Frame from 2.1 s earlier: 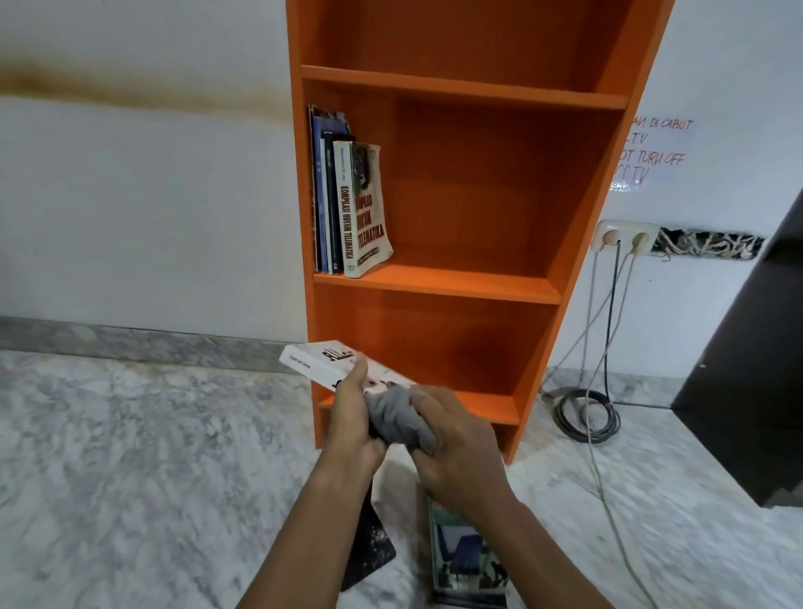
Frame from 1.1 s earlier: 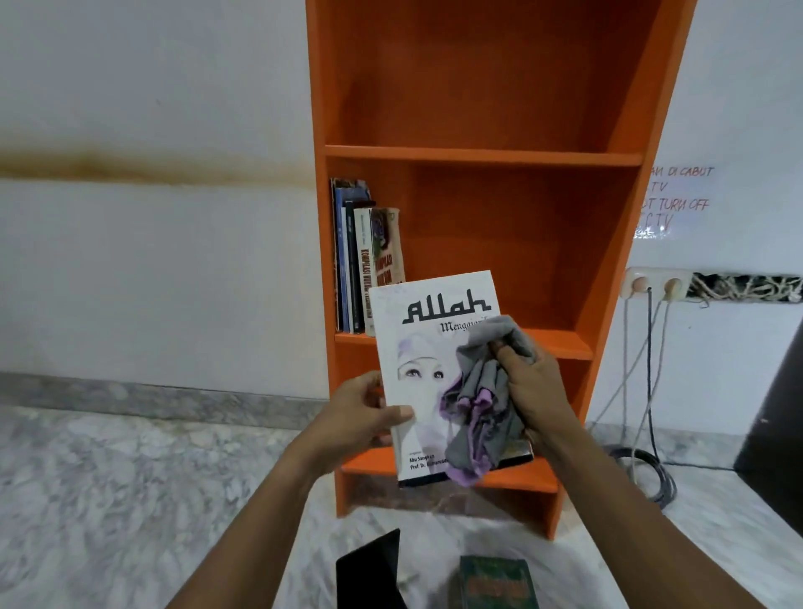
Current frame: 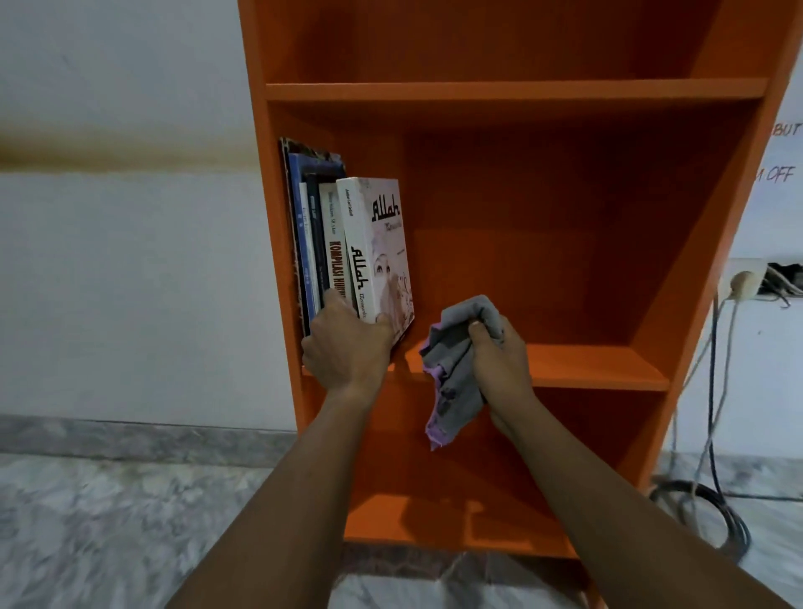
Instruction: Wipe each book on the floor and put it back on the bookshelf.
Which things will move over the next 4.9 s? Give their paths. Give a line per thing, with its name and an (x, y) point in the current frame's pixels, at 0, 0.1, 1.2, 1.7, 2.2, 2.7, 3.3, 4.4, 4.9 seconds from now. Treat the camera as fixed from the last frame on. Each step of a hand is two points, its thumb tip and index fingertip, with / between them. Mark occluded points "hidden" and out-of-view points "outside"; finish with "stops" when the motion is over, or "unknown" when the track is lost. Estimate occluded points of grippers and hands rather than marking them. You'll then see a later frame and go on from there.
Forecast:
green book with red title: (501, 608) outside outside outside outside outside (539, 571) outside (441, 607)
gray and purple cloth: (457, 364) (458, 375) outside outside outside outside outside outside outside
left hand: (390, 306)/(351, 303) (391, 327)/(354, 320) outside outside outside outside outside outside outside/(435, 587)
right hand: (474, 323)/(468, 317) (477, 330)/(470, 325) outside outside outside/(639, 599) outside outside outside outside

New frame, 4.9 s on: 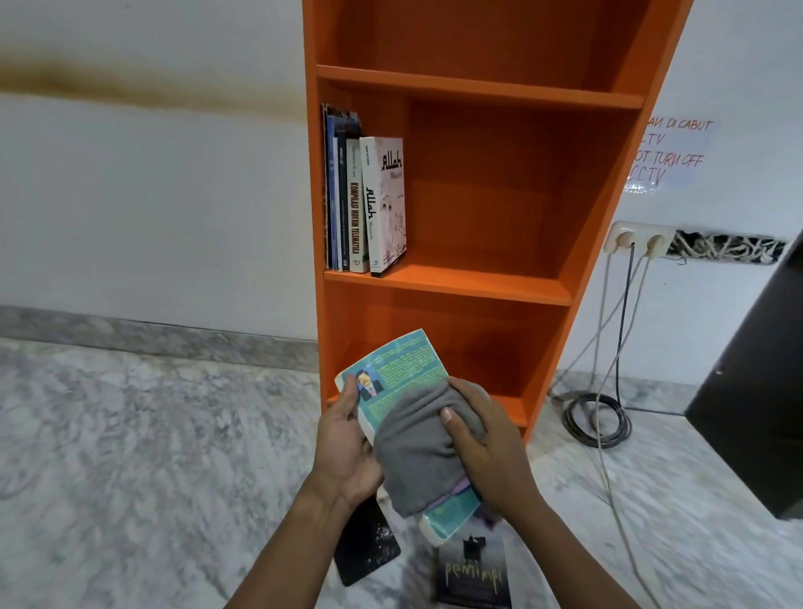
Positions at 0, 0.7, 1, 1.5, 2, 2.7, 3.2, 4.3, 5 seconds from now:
green book with red title: (408, 433) (397, 419) (385, 390) (409, 404) (430, 334) (394, 215) (395, 216) hidden (397, 217)
blue book with yellow title: (473, 559) (473, 559) (473, 559) (473, 559) (473, 559) hidden hidden (471, 526) (472, 535)
gray and purple cloth: (423, 446) (425, 438) (396, 453) (439, 440) (463, 361) (446, 275) (448, 280) (485, 608) (462, 548)
left hand: (360, 373)/(406, 374) (389, 373)/(387, 379) (368, 368)/(375, 379) (393, 372)/(413, 373) (410, 362)/(412, 361) (391, 215)/(382, 222) (385, 258)/(372, 256) (467, 569)/(456, 579) (437, 552)/(460, 521)
right hand: (445, 411)/(447, 379) (443, 420)/(441, 395) (398, 473)/(383, 426) (453, 391)/(452, 367) (482, 323)/(486, 301) (454, 246)/(460, 235) (453, 255)/(459, 243) (488, 590)/(482, 566) (446, 490)/(441, 472)

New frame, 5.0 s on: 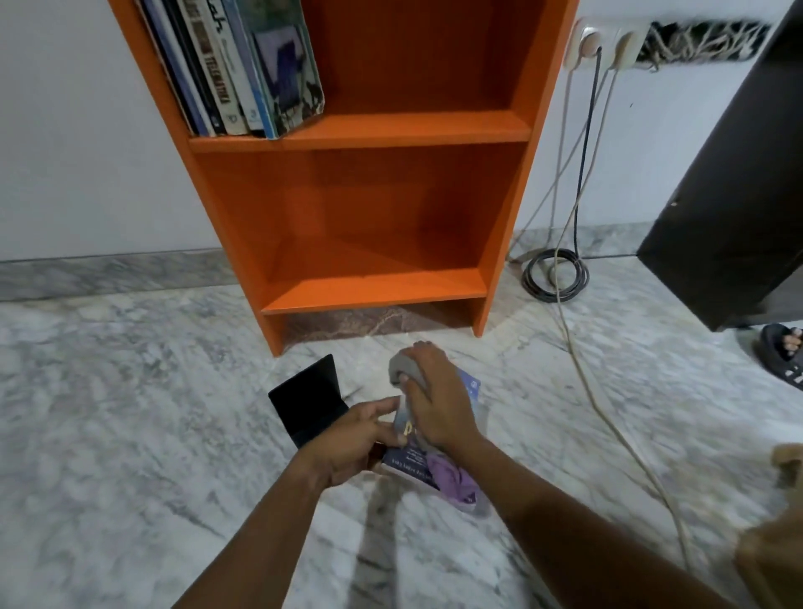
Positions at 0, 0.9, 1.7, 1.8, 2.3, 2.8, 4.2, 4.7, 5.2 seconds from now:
blue book with yellow title: (433, 433) (404, 350) (293, 312) (264, 328) (348, 440) (318, 376) (282, 305) (347, 340) (318, 313)
gray and purple cloth: (429, 433) (429, 405) (386, 395) (348, 404) (368, 378) (324, 420) (319, 380) (390, 334) (403, 363)
left hand: (404, 445)/(424, 409) (398, 392)/(403, 339) (361, 283)/(296, 238) (307, 274)/(339, 270) (346, 330)/(392, 322) (251, 290)/(310, 311) (247, 253)/(329, 305) (317, 282)/(384, 276) (278, 264)/(328, 259)
right hand: (405, 381)/(398, 363) (423, 348)/(419, 335) (336, 357)/(324, 306) (294, 385)/(299, 294) (350, 281)/(346, 256) (282, 365)/(259, 326) (292, 369)/(286, 330) (366, 256)/(378, 210) (371, 318)/(374, 295)

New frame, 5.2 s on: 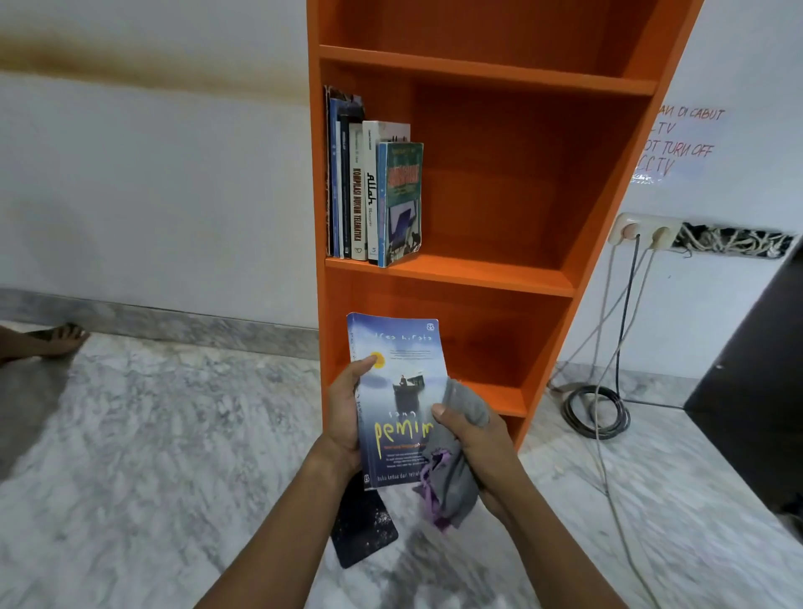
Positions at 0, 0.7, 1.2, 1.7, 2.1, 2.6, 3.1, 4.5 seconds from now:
blue book with yellow title: (401, 399) (452, 243) (401, 191) (402, 198) (404, 204) stops
gray and purple cloth: (452, 455) (503, 297) (446, 263) (422, 277) (423, 278) (423, 351) (467, 512) (432, 452)
black L-shaped metal bookend: (361, 517) (361, 517) (361, 517) (361, 517) (361, 517) (361, 455) (415, 423) (415, 487)
left hand: (385, 360)/(415, 362) (422, 281)/(420, 278) (396, 233)/(392, 229) (398, 235)/(382, 241) (391, 270)/(383, 273) (369, 453)/(355, 439) (366, 422)/(369, 421) (398, 423)/(435, 461)
right hand: (434, 412)/(437, 394) (487, 255)/(503, 243) (433, 231)/(443, 217) (403, 245)/(412, 228) (406, 247)/(416, 233) (424, 323)/(432, 317) (470, 449)/(470, 460) (416, 519)/(392, 457)

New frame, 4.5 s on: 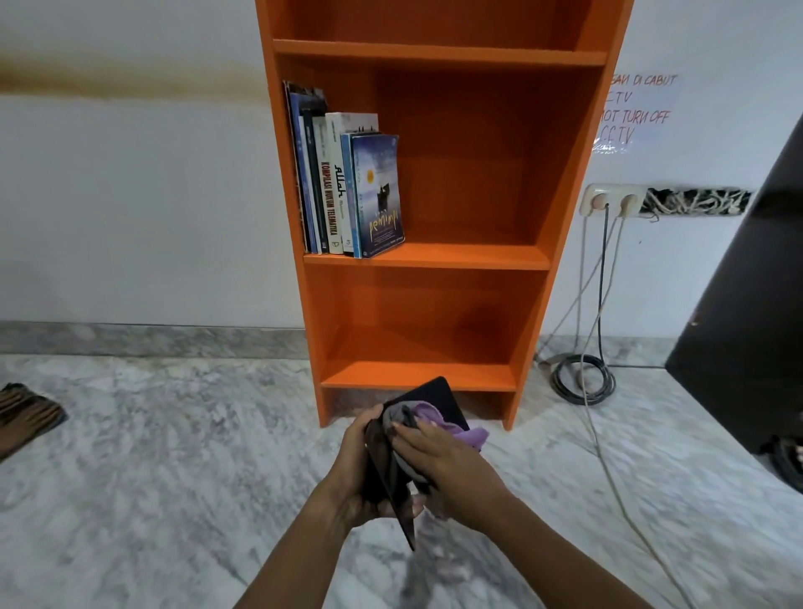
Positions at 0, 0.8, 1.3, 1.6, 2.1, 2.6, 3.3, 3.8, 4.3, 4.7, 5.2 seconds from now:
gray and purple cloth: (427, 432) (446, 415) (456, 428) (456, 428) (449, 434) (483, 482) (461, 391) (394, 408) (427, 435) (437, 457) (436, 422)
black L-shaped metal bookend: (401, 452) (400, 437) (423, 475) (423, 474) (407, 451) (379, 413) (409, 406) (346, 419) (367, 423) (391, 427) (395, 435)
left hand: (390, 407)/(430, 439) (389, 394)/(429, 423) (435, 414)/(462, 461) (431, 412)/(463, 460) (393, 404)/(434, 434) (361, 386)/(397, 404) (379, 373)/(378, 398) (324, 363)/(398, 383) (383, 381)/(409, 380) (393, 389)/(431, 403) (405, 388)/(442, 401)
right hand: (417, 497)/(388, 441) (434, 443)/(412, 399) (468, 383)/(467, 355) (480, 387)/(482, 361) (425, 480)/(399, 438) (481, 454)/(473, 435) (466, 405)/(452, 391) (399, 453)/(375, 421) (382, 397)/(368, 360) (446, 373)/(425, 380) (412, 360)/(393, 349)

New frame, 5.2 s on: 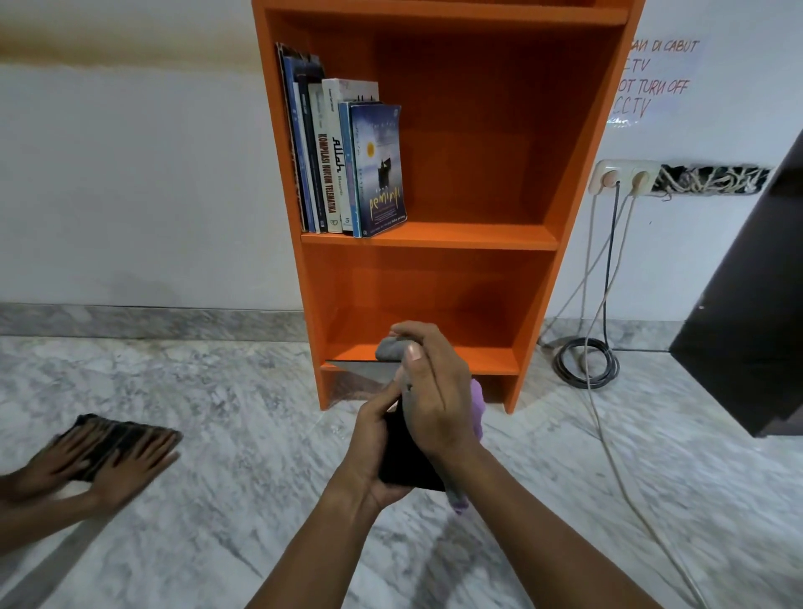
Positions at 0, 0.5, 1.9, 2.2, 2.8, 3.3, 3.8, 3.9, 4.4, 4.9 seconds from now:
gray and purple cloth: (439, 408) (426, 388) (396, 394) (407, 402) (410, 368) (447, 425) (422, 391) (424, 352) (452, 266) hidden
black L-shaped metal bookend: (397, 421) (384, 395) (369, 418) (370, 414) (425, 438) (412, 411) (378, 320) (382, 295) (425, 190) (417, 206)
left hand: (407, 373)/(446, 386) (381, 353)/(418, 357) (397, 373)/(421, 367) (378, 358)/(400, 361) (426, 402)/(453, 402) (420, 397)/(435, 414) (410, 291)/(390, 260) (417, 257)/(395, 222) (418, 143)/(398, 123) (370, 186)/(304, 171)
right hand: (414, 344)/(394, 332) (428, 360)/(431, 337) (383, 353)/(356, 352) (388, 354)/(360, 351) (400, 336)/(377, 320) (439, 354)/(424, 344) (406, 311)/(389, 298) (387, 301)/(388, 261) (440, 187)/(433, 189) (429, 209)/(440, 170)

